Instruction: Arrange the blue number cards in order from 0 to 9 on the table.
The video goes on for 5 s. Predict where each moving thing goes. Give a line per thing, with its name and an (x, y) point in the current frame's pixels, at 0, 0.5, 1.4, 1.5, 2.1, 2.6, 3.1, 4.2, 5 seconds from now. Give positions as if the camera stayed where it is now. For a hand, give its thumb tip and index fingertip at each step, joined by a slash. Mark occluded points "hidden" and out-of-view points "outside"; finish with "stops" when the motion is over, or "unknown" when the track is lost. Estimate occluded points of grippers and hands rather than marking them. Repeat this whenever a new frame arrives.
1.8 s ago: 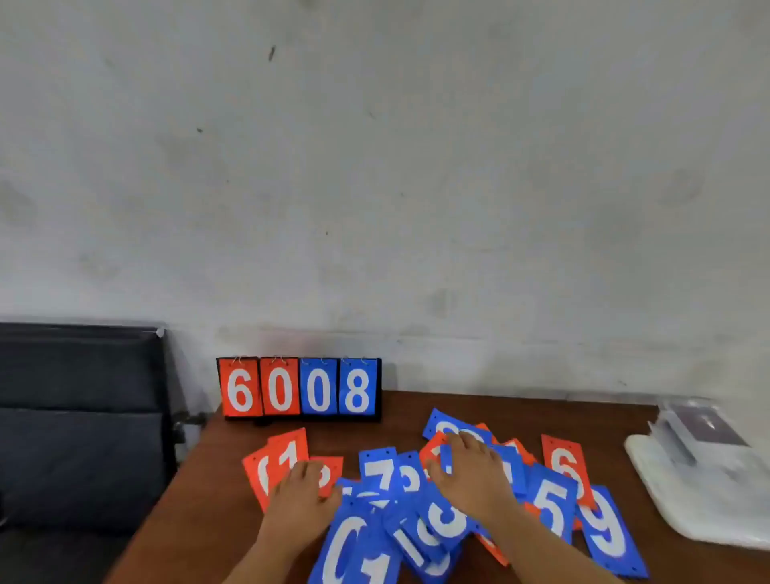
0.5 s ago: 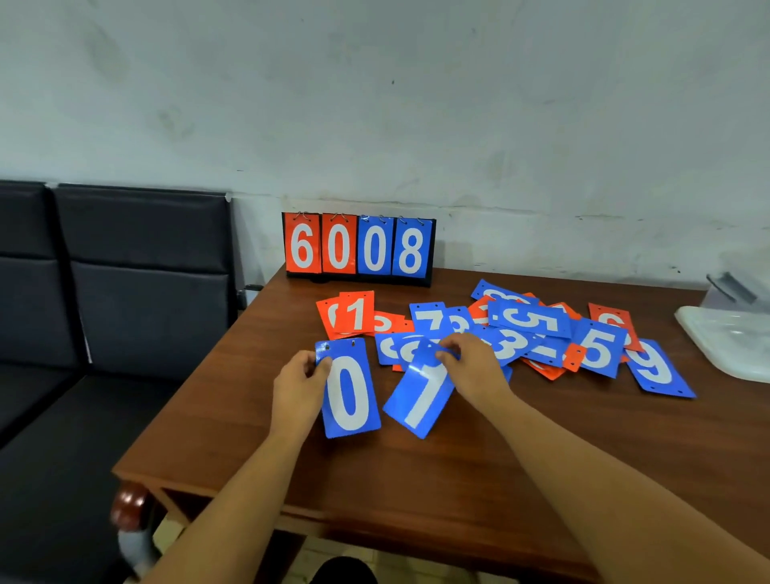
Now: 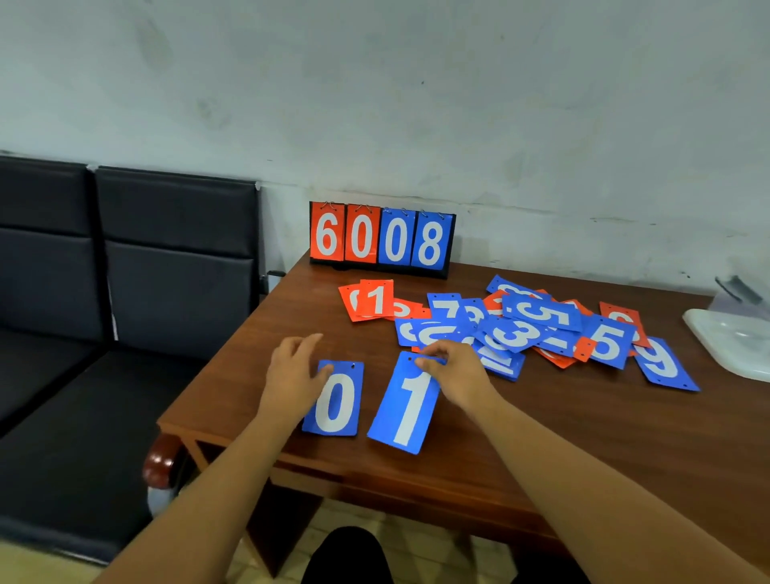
blue 0 card: (334, 399) (310, 388) (341, 307) (341, 307) (341, 307) (341, 307) (341, 307) (341, 307) (312, 356)
blue 1 card: (408, 402) (392, 401) (365, 375) (365, 375) (365, 375) (365, 375) (365, 375) (365, 375) (367, 369)
red 0 card: hidden hidden hidden hidden hidden (318, 330) (286, 424) (269, 451) (269, 451)
red 0 card: (351, 301) (351, 301) (351, 301) (350, 298) (355, 290) (359, 327) (360, 377) (300, 398) (294, 423)
red 1 card: (375, 299) (375, 299) (375, 299) (373, 302) (378, 278) (392, 319) (389, 363) (393, 387) (376, 444)
left hand: (329, 364)/(319, 334) (316, 388)/(321, 365) (366, 303)/(352, 292) (368, 306)/(337, 290) (370, 290)/(365, 282) (312, 325)/(304, 319) (288, 408)/(257, 390) (289, 392)/(273, 377) (311, 350)/(308, 348)
right hand: (416, 358)/(423, 351) (365, 418)/(375, 387) (422, 330)/(428, 310) (416, 324)/(424, 307) (378, 278)/(384, 278) (391, 327)/(393, 320) (394, 369)/(398, 358) (406, 387)/(410, 381) (365, 390)/(368, 372)

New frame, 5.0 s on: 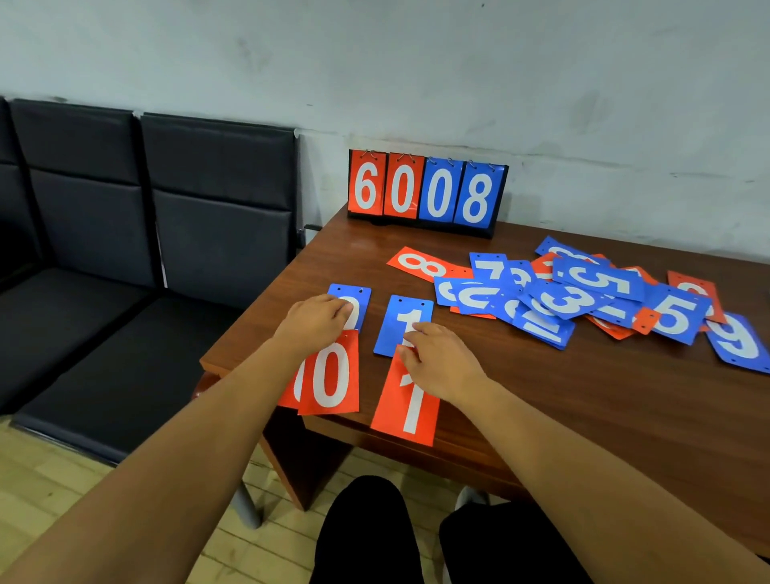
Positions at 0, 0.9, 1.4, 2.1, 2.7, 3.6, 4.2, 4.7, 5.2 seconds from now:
blue 0 card: (348, 307) (325, 292) stops
blue 1 card: (403, 325) (381, 299) stops
red 0 card: (328, 373) (331, 373) (306, 363) (290, 361) stops
red 1 card: (409, 400) (408, 391) (369, 369) (374, 366) stops
blue 9 card: (451, 291) (451, 291) (451, 291) (453, 291) (443, 269) (452, 300) (467, 310) (477, 299) (475, 294)
blue 6 card: hidden hidden hidden hidden hidden hidden hidden (528, 306) (521, 331)
blue 0 card: (479, 297) (479, 297) (479, 297) (479, 297) (501, 306) (507, 323) (512, 331) (507, 325) (507, 325)
left hand: (347, 302)/(344, 301) (338, 370)/(329, 329) (312, 342)/(310, 321) (454, 291)/(444, 267) (430, 246)/(427, 240) (443, 311)/(433, 299) (459, 319)/(444, 305) (469, 310)/(475, 304) (476, 327)/(465, 312)
right hand: (401, 346)/(404, 329) (387, 403)/(387, 378) (358, 357)/(363, 335) (476, 317)/(484, 294) (505, 284)/(514, 283) (508, 339)/(511, 320) (521, 334)/(521, 324) (537, 310)/(534, 305) (553, 339)/(576, 336)

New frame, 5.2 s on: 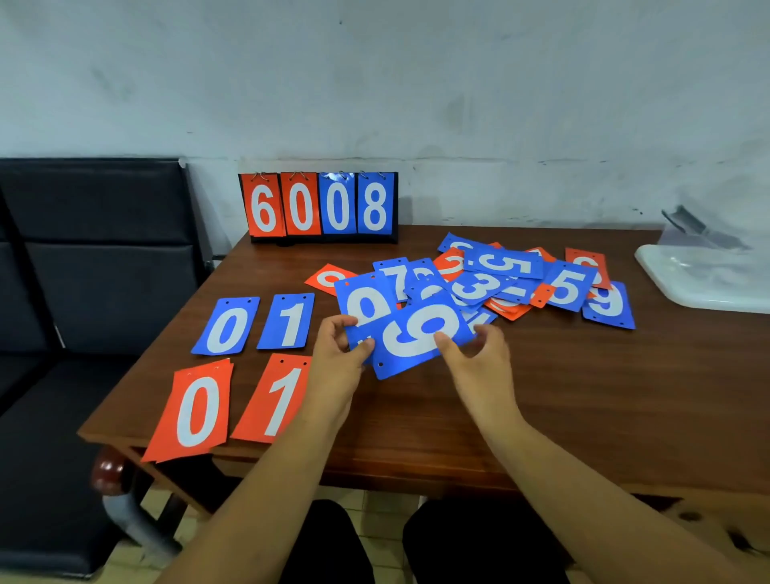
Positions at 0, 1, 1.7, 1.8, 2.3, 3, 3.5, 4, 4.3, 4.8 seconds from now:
blue 9 card: (367, 305) (392, 316) (489, 348) (503, 352) (587, 369) (697, 361) (740, 363) stops
blue 6 card: (413, 334) (428, 368) (457, 368) (471, 366) (528, 369) (556, 359) (567, 358) (556, 352) stops
left hand: (372, 337)/(359, 324) (388, 353)/(377, 335) (447, 379)/(431, 338) (459, 379)/(450, 339) (515, 371)/(519, 354) (546, 379)/(553, 361) (559, 374)/(561, 355) (459, 316)/(449, 291) (446, 300)/(443, 286) (438, 270)/(432, 276)
right hand: (440, 336)/(464, 328) (441, 361)/(447, 357) (468, 370)/(466, 368) (487, 367)/(492, 370) (599, 365)/(621, 355) (692, 376)/(692, 363) (704, 357)/(711, 347) (507, 302)/(512, 277) (484, 291)/(481, 282) (484, 274)/(476, 271)

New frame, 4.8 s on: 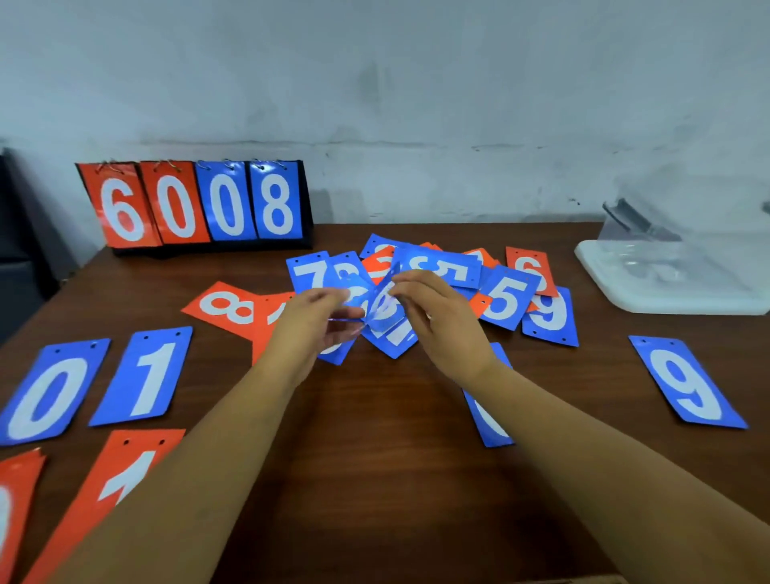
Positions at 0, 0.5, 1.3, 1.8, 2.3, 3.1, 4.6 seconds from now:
blue 3 card: (383, 307) (305, 338) (289, 346) (238, 385) (236, 413) (281, 349) (274, 385)
blue 3 card: hidden (368, 307) (316, 314) (259, 418) (276, 442) (278, 343) (280, 378)
left hand: (347, 291)/(344, 296) (295, 340)/(281, 328) (280, 348)/(275, 340) (277, 397)/(258, 368) (236, 403)/(244, 397) (267, 336)/(262, 310) (293, 392)/(294, 356)
right hand: (404, 298)/(394, 292) (381, 324)/(385, 304) (367, 317)/(364, 303) (320, 425)/(325, 394) (328, 395)/(331, 392) (317, 337)/(335, 345) (352, 321)/(347, 295)

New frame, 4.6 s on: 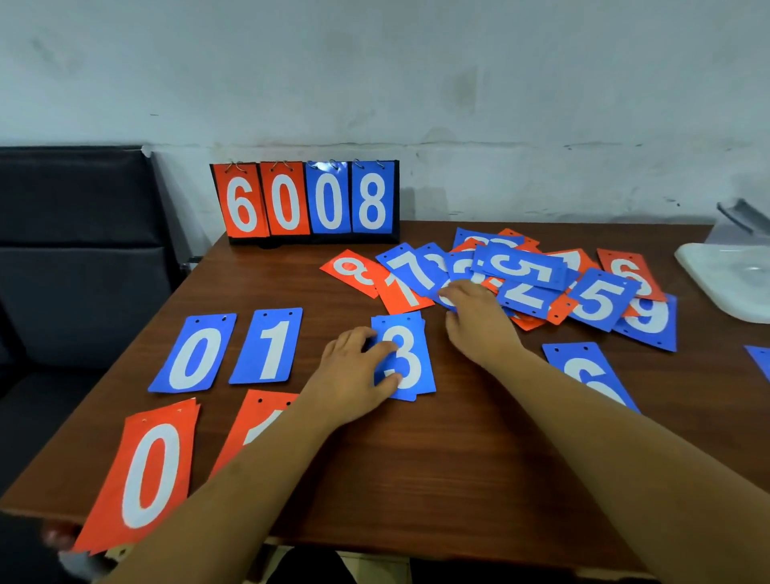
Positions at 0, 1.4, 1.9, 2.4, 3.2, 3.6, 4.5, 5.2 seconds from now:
blue 3 card: (392, 361) (389, 370) (389, 370) (389, 370) (408, 362) (409, 361) (423, 358) (423, 358)
blue 3 card: (404, 354) (411, 370) (411, 370) (411, 370) (416, 359) (418, 360) (430, 356) (430, 356)
blue 2 card: (457, 284) (406, 319) (324, 333) (339, 341) (332, 346) stops
blue 5 card: (520, 266) (504, 272) (415, 316) (433, 354) (500, 383) (518, 378) (568, 378) (568, 378)
left hand: (397, 371)/(395, 340) (398, 311)/(397, 308) (307, 332)/(296, 308) (369, 323)/(364, 332) (429, 388)/(429, 361) (428, 395)/(431, 365) (478, 296)/(473, 279) (469, 249)/(457, 275)
right hand: (447, 311)/(441, 288) (503, 293)/(502, 288) (443, 299)/(435, 304) (447, 343)/(459, 315) (517, 381)/(516, 360) (518, 399)/(515, 367) (534, 302)/(539, 279) (560, 278)/(546, 270)

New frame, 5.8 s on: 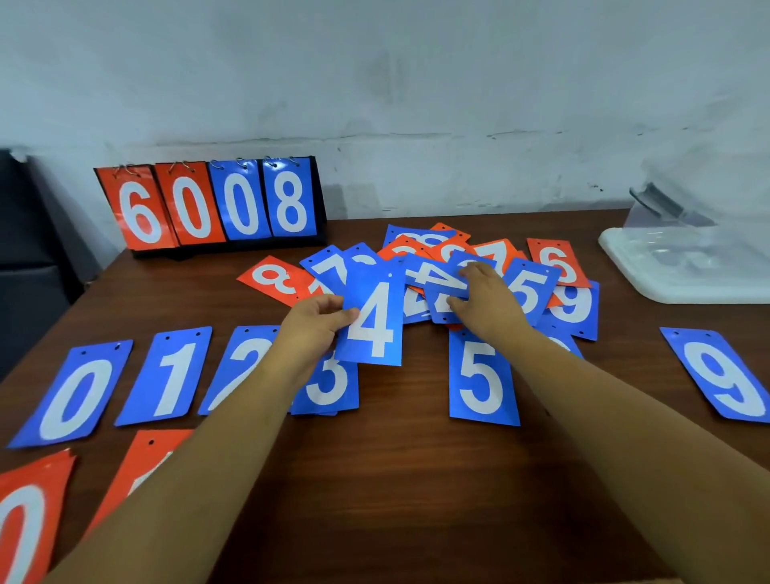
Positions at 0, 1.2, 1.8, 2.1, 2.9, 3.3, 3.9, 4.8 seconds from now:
blue 4 card: (372, 314) (382, 380) (393, 384) (406, 377) (397, 376) stops
blue 4 card: (433, 276) (447, 368) (399, 380) (407, 374) (397, 375) stops
blue 7 card: (445, 303) (445, 303) (445, 303) (445, 303) (445, 303) (444, 288) (427, 283) (372, 278)
left hand: (359, 306)/(346, 300) (371, 367)/(368, 363) (383, 372)/(372, 370) (339, 377)/(335, 354) (348, 337)/(344, 320) (395, 284)/(385, 275) (412, 269)/(412, 224) (364, 278)/(360, 284)
right hand: (449, 297)/(461, 268) (455, 334)/(471, 321) (426, 366)/(432, 349) (437, 357)/(437, 352) (451, 315)/(459, 314) (444, 303)/(483, 280) (432, 273)/(435, 269) (456, 281)/(484, 263)

